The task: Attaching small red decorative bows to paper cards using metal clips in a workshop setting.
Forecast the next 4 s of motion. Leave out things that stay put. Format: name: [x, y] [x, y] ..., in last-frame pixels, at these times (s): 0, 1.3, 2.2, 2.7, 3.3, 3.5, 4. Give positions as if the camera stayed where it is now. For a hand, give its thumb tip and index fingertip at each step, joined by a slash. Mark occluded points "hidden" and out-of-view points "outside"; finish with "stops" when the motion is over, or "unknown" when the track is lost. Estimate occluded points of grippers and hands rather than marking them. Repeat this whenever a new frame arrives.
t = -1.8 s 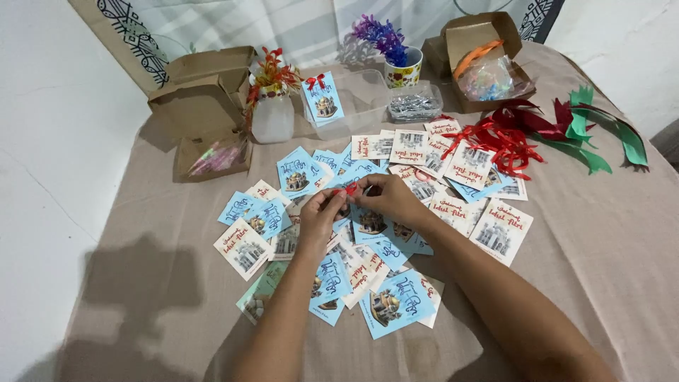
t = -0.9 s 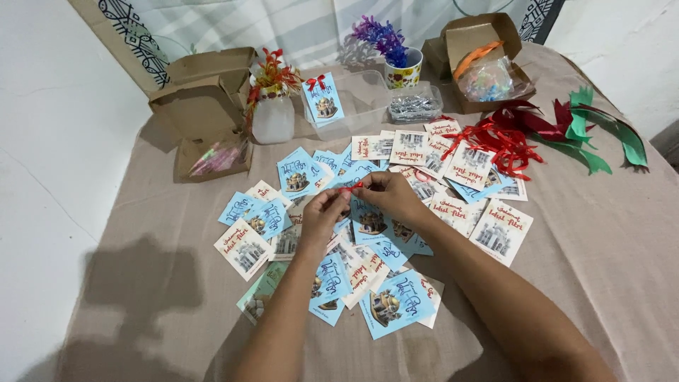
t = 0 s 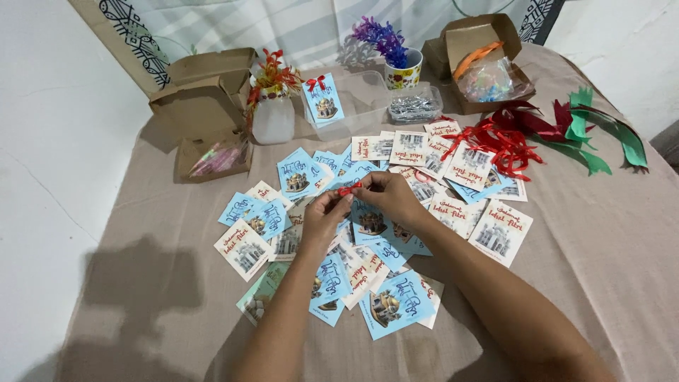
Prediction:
right hand: [352, 192]/[355, 195] [357, 188]/[352, 184] [353, 200]/[351, 184] [353, 197]/[351, 193] [354, 193]/[354, 195] [355, 194]/[353, 194] [422, 128]/[418, 129]

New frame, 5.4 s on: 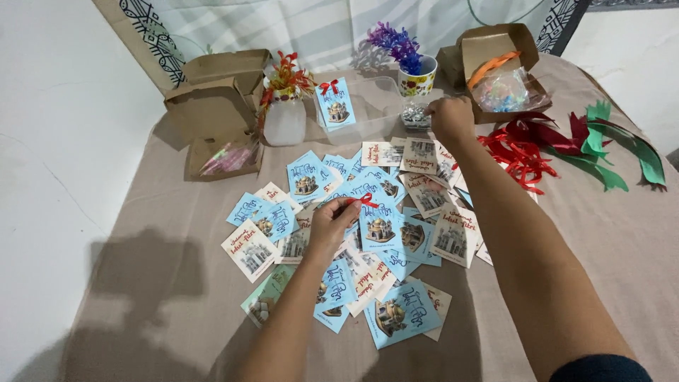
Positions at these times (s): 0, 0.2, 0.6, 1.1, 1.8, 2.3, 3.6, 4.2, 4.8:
small red ribbon bow: [365, 201] [365, 201] [364, 200] [366, 200] [365, 197] [369, 201] [374, 182] [373, 183] [364, 181]
thin silver twist tie: hidden hidden hidden [364, 151] [368, 204] [371, 208] hidden hidden [360, 195]
left hand: [360, 204]/[360, 206] [360, 205]/[360, 206] [360, 205]/[360, 207] [361, 205]/[362, 206] [361, 202]/[361, 201] [365, 205]/[365, 206] [372, 182]/[370, 184] [369, 184]/[368, 184] [357, 182]/[359, 184]
right hand: [431, 110]/[427, 112] [432, 109]/[427, 109] [436, 107]/[431, 107] [371, 150]/[369, 149] [370, 199]/[363, 197] [373, 201]/[364, 198] [372, 188]/[372, 188] [370, 193]/[370, 193] [379, 199]/[376, 174]

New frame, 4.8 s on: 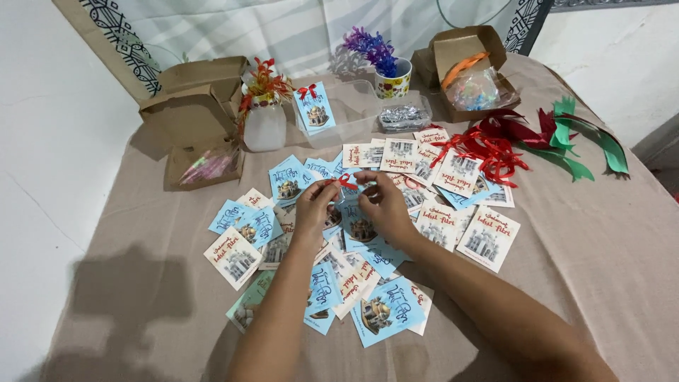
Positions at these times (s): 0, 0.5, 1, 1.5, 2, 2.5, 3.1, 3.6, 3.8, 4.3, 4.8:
thin silver twist tie: [342, 196] [342, 213] [343, 226] [344, 227] [343, 227] [345, 216] [352, 194] [354, 191] [353, 192] [353, 188] [362, 195]
left hand: [338, 184]/[340, 185] [342, 191]/[344, 194] [345, 193]/[346, 196] [347, 192]/[347, 197] [348, 190]/[346, 195] [348, 193]/[347, 195] [352, 189]/[353, 191] [354, 192]/[354, 186] [352, 192]/[352, 188] stops
right hand: [360, 199]/[356, 174] [353, 196]/[345, 186] [353, 198]/[348, 185] [354, 197]/[350, 189] [351, 196]/[350, 192] [355, 194]/[351, 190] [354, 190]/[354, 186] [356, 188]/[356, 189] [359, 186]/[355, 186] [357, 189]/[353, 178] [357, 192]/[353, 186]

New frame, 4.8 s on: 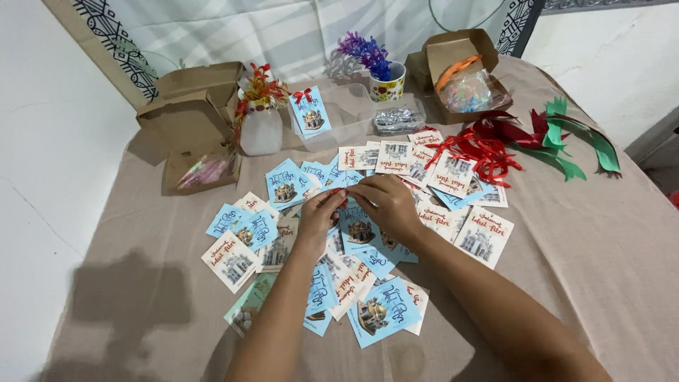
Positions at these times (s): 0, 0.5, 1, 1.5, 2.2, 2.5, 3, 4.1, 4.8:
thin silver twist tie: [359, 196] [361, 195] [353, 193] [358, 197] [358, 195] [356, 195] [347, 197] [354, 192] [353, 183]
right hand: [353, 193]/[349, 188] [353, 190]/[352, 186] [356, 195]/[355, 194] [362, 198]/[357, 206] [353, 193]/[349, 186] [355, 193]/[352, 188] [352, 194]/[350, 189] [355, 188]/[353, 190] [366, 177]/[361, 163]

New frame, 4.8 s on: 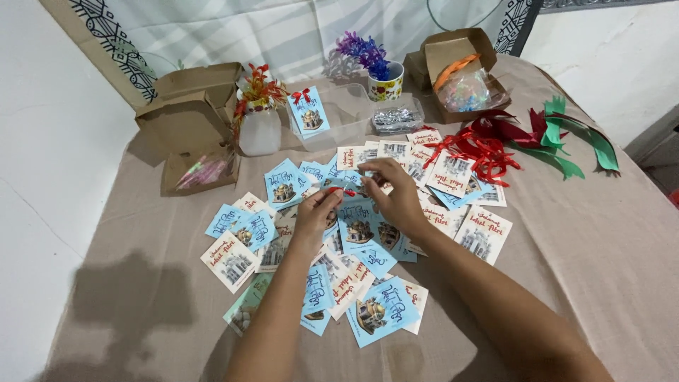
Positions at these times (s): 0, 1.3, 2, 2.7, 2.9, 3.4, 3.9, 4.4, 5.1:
small red ribbon bow: [343, 191] [348, 196] [352, 211] [347, 203] [343, 195] [339, 189] [345, 192] stops
thin silver twist tie: [351, 184] [354, 194] [359, 208] [354, 204] [350, 195] [348, 192] stops
left hand: [340, 190]/[343, 193] [352, 198]/[350, 196] [358, 213]/[359, 212] [350, 205]/[352, 201] [344, 199]/[345, 198] [342, 191]/[343, 191] [347, 192]/[345, 199] [348, 193]/[344, 198] [347, 193]/[350, 194]
right hand: [364, 177]/[359, 164] [357, 194]/[357, 195] [364, 211]/[359, 215] [357, 204]/[354, 202] [355, 197]/[350, 193] [356, 194]/[351, 194] [355, 190]/[355, 187] [358, 189]/[356, 187] [359, 187]/[351, 182]

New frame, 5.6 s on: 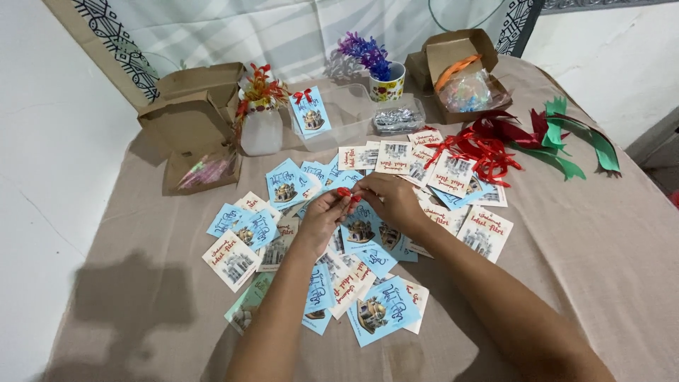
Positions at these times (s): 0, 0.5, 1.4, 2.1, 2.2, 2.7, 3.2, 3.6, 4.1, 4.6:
left hand: [349, 197]/[353, 194] [343, 195]/[346, 192] [352, 198]/[355, 198] [344, 191]/[348, 189] [345, 192]/[348, 188] [347, 192]/[354, 191] [346, 192]/[353, 193] [335, 186]/[344, 195] [341, 190]/[346, 200] [340, 191]/[342, 204]

